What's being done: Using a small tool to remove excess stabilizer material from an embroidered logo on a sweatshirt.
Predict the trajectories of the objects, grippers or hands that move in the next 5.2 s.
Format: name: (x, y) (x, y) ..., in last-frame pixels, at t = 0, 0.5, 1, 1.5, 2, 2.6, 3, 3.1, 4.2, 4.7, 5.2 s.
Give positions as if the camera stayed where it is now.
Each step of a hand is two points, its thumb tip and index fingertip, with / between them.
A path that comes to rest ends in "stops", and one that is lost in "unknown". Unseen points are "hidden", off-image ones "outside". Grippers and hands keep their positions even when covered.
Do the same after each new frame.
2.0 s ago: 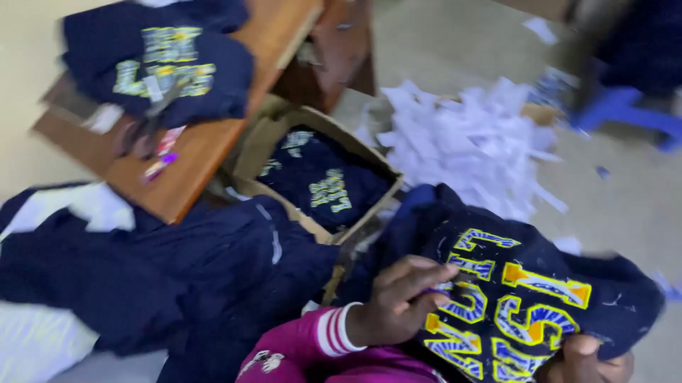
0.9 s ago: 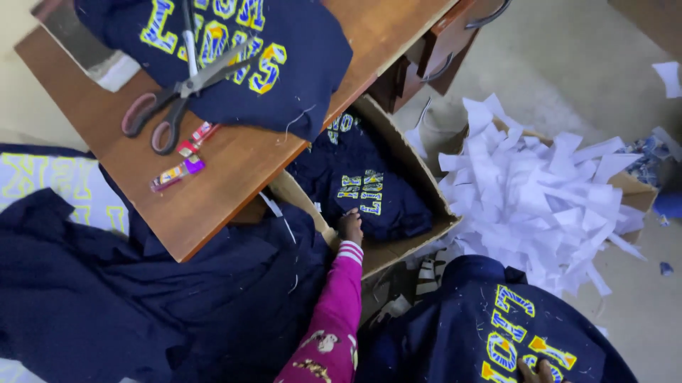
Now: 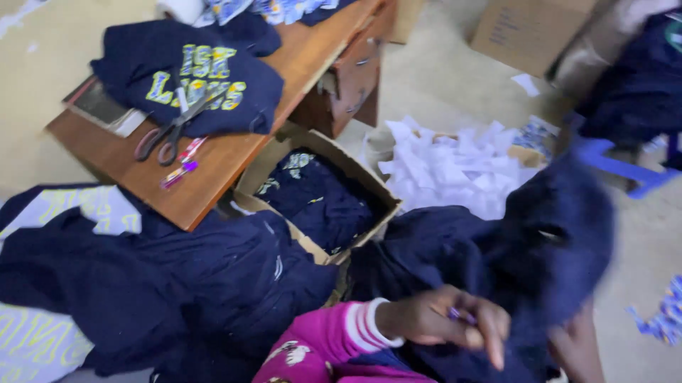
navy ISK LIONS sweatshirt: (554, 234) (458, 293) (445, 288) (438, 263) (422, 259) (428, 267) (422, 275) (415, 277) (429, 263) stops
small purple thread snips: (460, 315) (421, 280) (391, 255) (369, 235) (388, 263) (410, 295) (393, 282) (403, 288) (414, 277) stops
left hand: (481, 352)/(489, 362) (362, 205)/(370, 203) (446, 219)/(471, 186) (381, 243)/(386, 221) (425, 327)/(457, 324) (420, 296)/(412, 259) (396, 287)/(402, 260) (405, 296)/(407, 274) (407, 283)/(413, 269) (405, 278)/(410, 263) (407, 277)/(416, 266)
right hand: (533, 323)/(578, 279) (473, 261)/(471, 250) (486, 325)/(475, 313) (464, 322)/(453, 299) (459, 282)/(446, 278) (469, 290)/(462, 304) (479, 308)/(454, 255) (476, 306)/(452, 254) (493, 313)/(472, 267) (495, 318)/(474, 271) (493, 319)/(472, 271)

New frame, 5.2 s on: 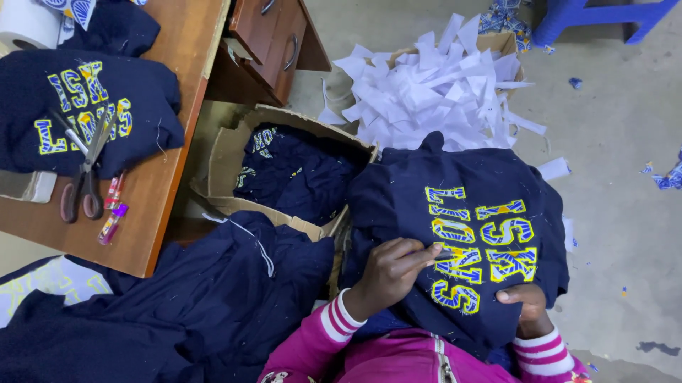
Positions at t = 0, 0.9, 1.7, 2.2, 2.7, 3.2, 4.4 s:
navy ISK LIONS sweatshirt: (465, 243) (460, 235) (459, 236) (451, 234) (456, 236) (454, 234) (460, 237)
small purple thread snips: (439, 255) (445, 256) (440, 262) (446, 265) (454, 266) (454, 266) (437, 261)
left hand: (430, 259)/(440, 248) (436, 265)/(442, 249) (434, 269)/(440, 255) (434, 270)/(444, 257) (440, 270)/(451, 255) (440, 274)/(450, 257) (433, 271)/(438, 250)
right hand: (516, 306)/(495, 257) (497, 286)/(481, 245) (499, 277)/(483, 251) (492, 272)/(473, 253) (495, 272)/(484, 253) (488, 278)/(486, 268) (505, 274)/(483, 247)

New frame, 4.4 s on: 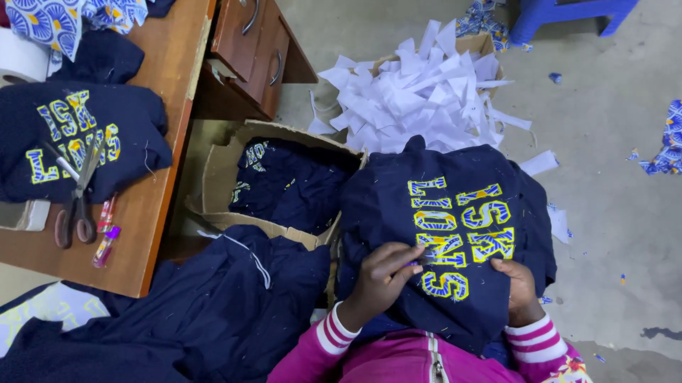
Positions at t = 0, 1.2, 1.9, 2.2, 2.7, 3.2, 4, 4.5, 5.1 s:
navy ISK LIONS sweatshirt: (448, 234) (448, 235) (443, 235) (438, 227) (436, 228) (439, 226) (438, 224) (437, 225) (442, 233)
small purple thread snips: (422, 259) (424, 265) (426, 248) (439, 271) (448, 274) (449, 289) (448, 282) (447, 280) (445, 276)
left hand: (418, 268)/(422, 247) (415, 271)/(421, 261) (421, 251)/(425, 230) (431, 277)/(440, 264) (438, 272)/(450, 270) (440, 295)/(445, 275) (440, 292)/(444, 275) (440, 292)/(444, 274) (437, 284)/(442, 267)
right hand: (494, 267)/(471, 242) (500, 258)/(473, 237) (470, 310)/(457, 268) (484, 269)/(478, 257) (482, 265)/(463, 254) (479, 276)/(476, 261) (476, 277)/(474, 264) (474, 280)/(472, 267) (476, 280)/(473, 249)

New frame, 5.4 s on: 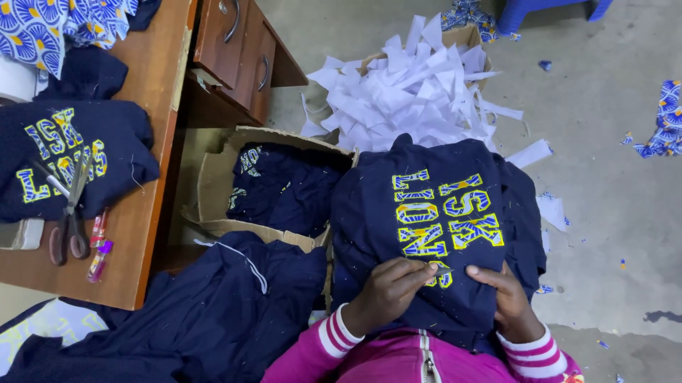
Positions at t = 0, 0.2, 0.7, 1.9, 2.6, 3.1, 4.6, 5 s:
navy ISK LIONS sweatshirt: (435, 228) (433, 227) (431, 241) (432, 242) (432, 240) (429, 239) (434, 241) (435, 241)
small purple thread snips: (439, 273) (438, 277) (435, 267) (436, 267) (436, 272) (434, 267) (438, 261) (415, 251)
left hand: (428, 279)/(435, 268) (428, 286)/(434, 271) (427, 276)/(430, 254) (429, 276)/(432, 256) (432, 282)/(430, 259) (432, 280)/(428, 259) (425, 269)/(434, 252) (414, 258)/(419, 244)
right hand: (478, 272)/(467, 246) (485, 251)/(466, 231) (462, 283)/(454, 258) (459, 290)/(452, 272) (463, 278)/(461, 260) (461, 278)/(461, 267) (459, 287)/(455, 272) (466, 284)/(462, 267)

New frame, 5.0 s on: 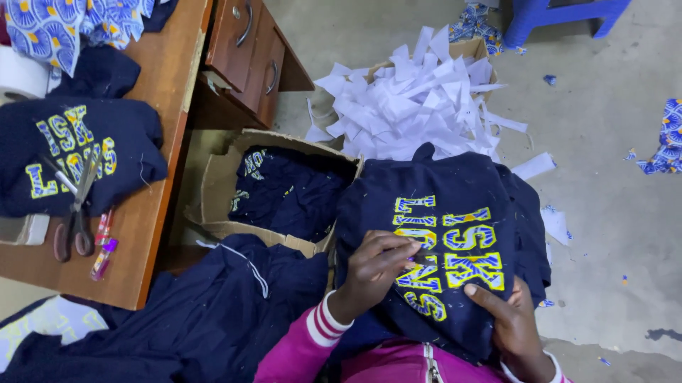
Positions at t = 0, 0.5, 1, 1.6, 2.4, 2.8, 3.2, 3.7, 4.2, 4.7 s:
small purple thread snips: (417, 257) (441, 265) (440, 266) (444, 266) (446, 287) (447, 284) (440, 284) (441, 276) (448, 279) (452, 283)
left hand: (415, 265)/(421, 251) (428, 271)/(438, 255) (428, 269)/(437, 258) (430, 270)/(441, 259) (443, 299)/(439, 279) (441, 299)/(438, 279) (436, 295)/(433, 273) (435, 289)/(437, 271) (440, 292)/(440, 267) (442, 292)/(443, 268)
right hand: (466, 292)/(463, 276) (460, 297)/(455, 279) (460, 298)/(455, 274) (478, 283)/(463, 264) (490, 262)/(477, 255) (490, 259)/(475, 252) (494, 259)/(480, 252) (498, 268)/(495, 257) (468, 289)/(472, 280) (467, 292)/(475, 270)

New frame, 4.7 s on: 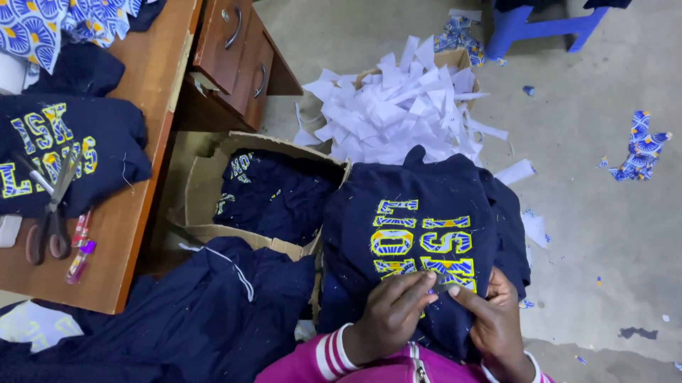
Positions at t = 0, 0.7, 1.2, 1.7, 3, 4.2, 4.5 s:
small purple thread snips: (439, 287) (434, 279) (430, 277) (433, 280) (438, 277) (454, 294) (436, 280)
left hand: (429, 295)/(430, 272) (426, 288)/(428, 270) (423, 286)/(426, 263) (425, 289)/(430, 266) (424, 283)/(433, 270) (445, 300)/(449, 280) (430, 289)/(432, 266)
right hand: (453, 295)/(460, 273) (448, 296)/(454, 276) (444, 298)/(451, 285) (449, 293)/(459, 281) (449, 294)/(457, 273) (478, 268)/(485, 273) (478, 267)/(484, 273)

